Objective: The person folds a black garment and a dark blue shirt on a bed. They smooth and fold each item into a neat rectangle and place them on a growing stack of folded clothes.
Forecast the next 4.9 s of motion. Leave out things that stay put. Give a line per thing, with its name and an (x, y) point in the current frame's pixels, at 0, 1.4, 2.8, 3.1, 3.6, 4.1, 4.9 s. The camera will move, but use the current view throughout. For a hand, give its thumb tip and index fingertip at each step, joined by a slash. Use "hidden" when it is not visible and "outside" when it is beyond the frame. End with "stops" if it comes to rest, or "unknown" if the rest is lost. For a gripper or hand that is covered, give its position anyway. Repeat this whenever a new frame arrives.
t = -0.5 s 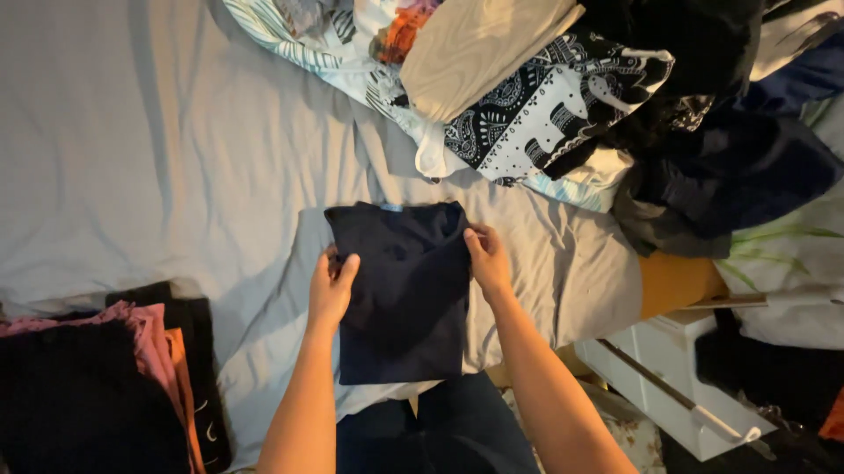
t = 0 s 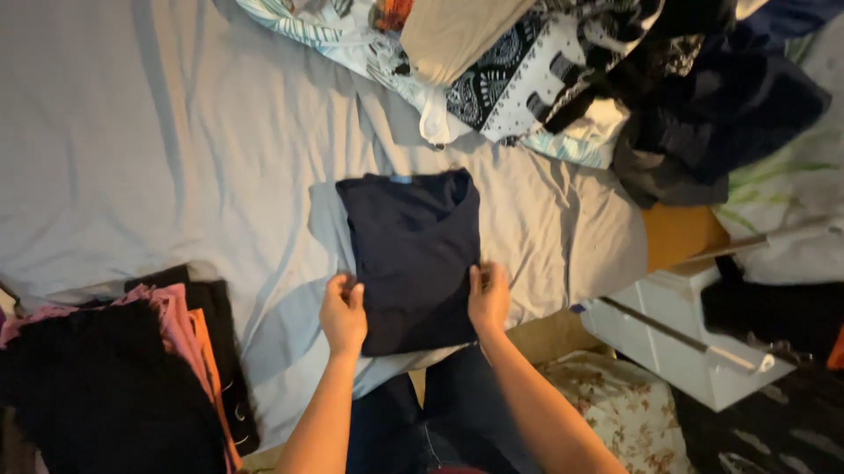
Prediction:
folded dark blue shirt: (414, 263) outside (130, 396) stops
left hand: (362, 286)/(349, 279) outside outside (103, 436)/(55, 405) (123, 420)/(81, 384) (151, 438)/(98, 407) (371, 352)/(364, 317)
right hand: (472, 268)/(483, 269) outside/(302, 443) outside outside/(102, 443) outside/(117, 430) (277, 446)/(284, 401) (477, 386)/(473, 366)

